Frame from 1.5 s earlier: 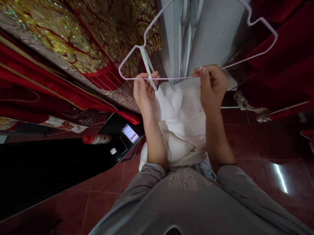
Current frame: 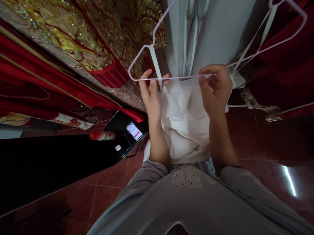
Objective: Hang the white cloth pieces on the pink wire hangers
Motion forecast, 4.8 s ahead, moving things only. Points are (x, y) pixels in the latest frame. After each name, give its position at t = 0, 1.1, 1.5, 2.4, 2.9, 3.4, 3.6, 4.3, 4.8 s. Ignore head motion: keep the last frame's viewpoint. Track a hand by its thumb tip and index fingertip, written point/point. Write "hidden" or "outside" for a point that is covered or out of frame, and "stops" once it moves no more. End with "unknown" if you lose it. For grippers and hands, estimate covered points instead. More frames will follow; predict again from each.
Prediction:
pink wire hanger: (209, 74) (200, 76) (194, 74) (201, 73) (192, 72) (192, 74) (194, 74) (195, 75) (191, 74)
left hand: (152, 78)/(155, 75) (138, 76)/(145, 70) (139, 72)/(148, 76) (140, 72)/(149, 75) (132, 79)/(137, 72) (131, 80)/(111, 57) (132, 87)/(108, 60) (142, 48)/(142, 44) (126, 66)/(139, 72)
right hand: (200, 78)/(199, 76) (195, 74)/(196, 76) (240, 74)/(254, 58) unknown

